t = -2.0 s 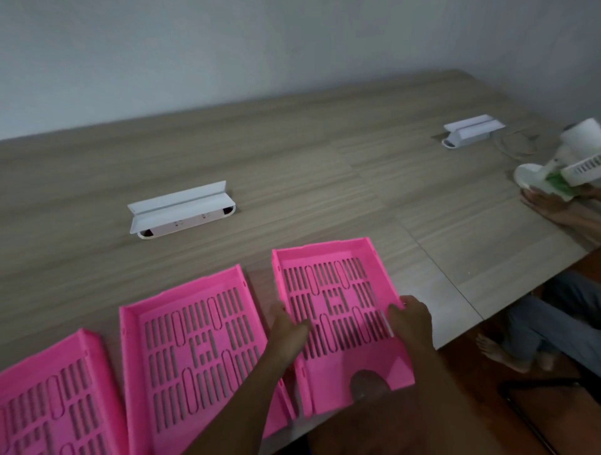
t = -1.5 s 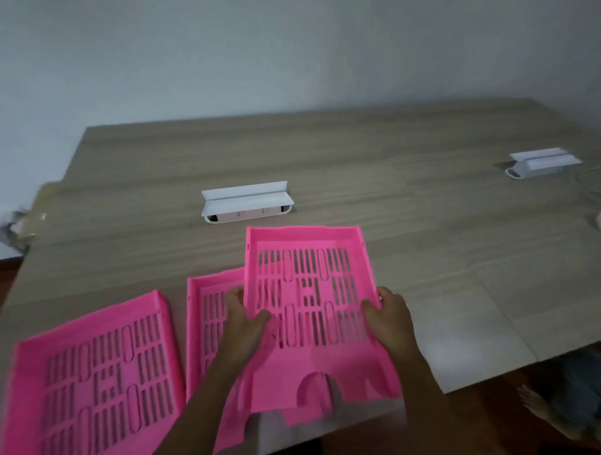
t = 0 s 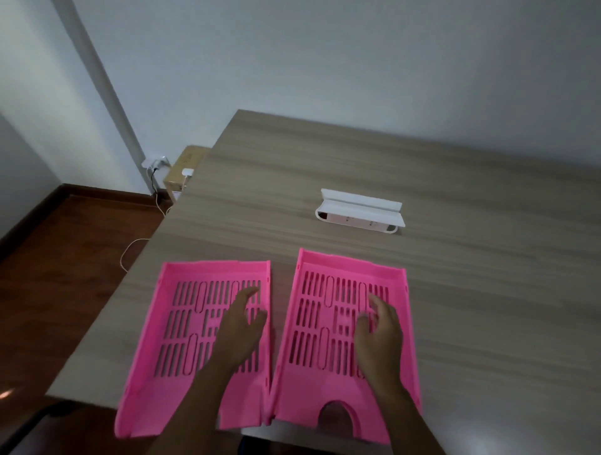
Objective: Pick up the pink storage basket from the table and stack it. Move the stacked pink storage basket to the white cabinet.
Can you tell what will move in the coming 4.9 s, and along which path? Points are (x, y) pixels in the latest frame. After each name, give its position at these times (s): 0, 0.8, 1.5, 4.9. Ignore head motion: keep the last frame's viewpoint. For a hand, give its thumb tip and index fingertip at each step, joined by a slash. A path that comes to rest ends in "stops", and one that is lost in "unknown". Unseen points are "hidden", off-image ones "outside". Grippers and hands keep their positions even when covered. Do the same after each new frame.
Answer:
pink slotted plastic tray: (205, 336) (209, 337) (284, 310) hidden
left hand: (263, 310)/(256, 288) (158, 347)/(157, 334) (228, 304)/(217, 295) unknown
right hand: (363, 314)/(370, 291) (237, 339)/(265, 309) (353, 299)/(355, 279) unknown

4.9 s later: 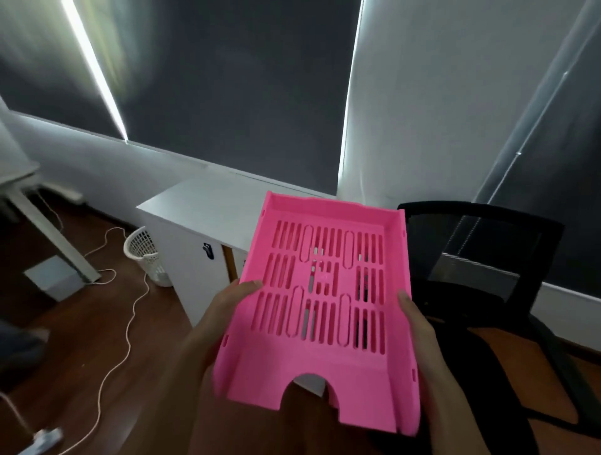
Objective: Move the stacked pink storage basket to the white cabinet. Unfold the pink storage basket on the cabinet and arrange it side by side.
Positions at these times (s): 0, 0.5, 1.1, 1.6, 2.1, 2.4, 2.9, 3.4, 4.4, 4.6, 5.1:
pink slotted plastic tray: hidden hidden (274, 206) (272, 202) (262, 204) (262, 204) (262, 204) (262, 204) (269, 201) (264, 191) (200, 178)
pink slotted plastic tray: (322, 300) (266, 208) (271, 192) (268, 186) (332, 201) (353, 227) (339, 239) (342, 237) stops
left hand: (263, 287)/(271, 289) (224, 177)/(234, 186) (240, 160)/(248, 172) (236, 152)/(244, 155) (301, 161)/(306, 160) (327, 200)/(320, 193) (318, 211)/(306, 201) (327, 217)/(315, 198) (243, 174)/(242, 169) (239, 165)/(243, 160) (179, 153)/(182, 155)
right hand: (393, 292)/(369, 289) (301, 194)/(289, 198) (296, 174)/(289, 182) (293, 177)/(290, 170) (367, 198)/(364, 183) (387, 219)/(386, 204) (370, 232)/(371, 221) (376, 226)/(380, 223) (290, 190)/(301, 189) (287, 180)/(292, 177) (218, 168)/(239, 167)

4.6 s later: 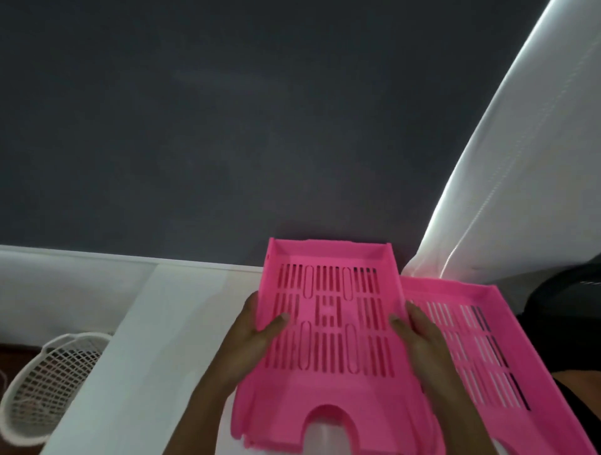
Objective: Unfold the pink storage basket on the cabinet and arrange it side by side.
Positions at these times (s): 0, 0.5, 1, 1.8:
pink slotted plastic tray: (329, 333) (176, 331) (180, 342) (200, 332)
left hand: (287, 314)/(284, 295) (117, 306)/(119, 300) (131, 321)/(132, 312) (269, 342)/(260, 304)
right hand: (390, 319)/(385, 302) (223, 313)/(252, 287) (215, 322)/(252, 297) (387, 352)/(403, 328)

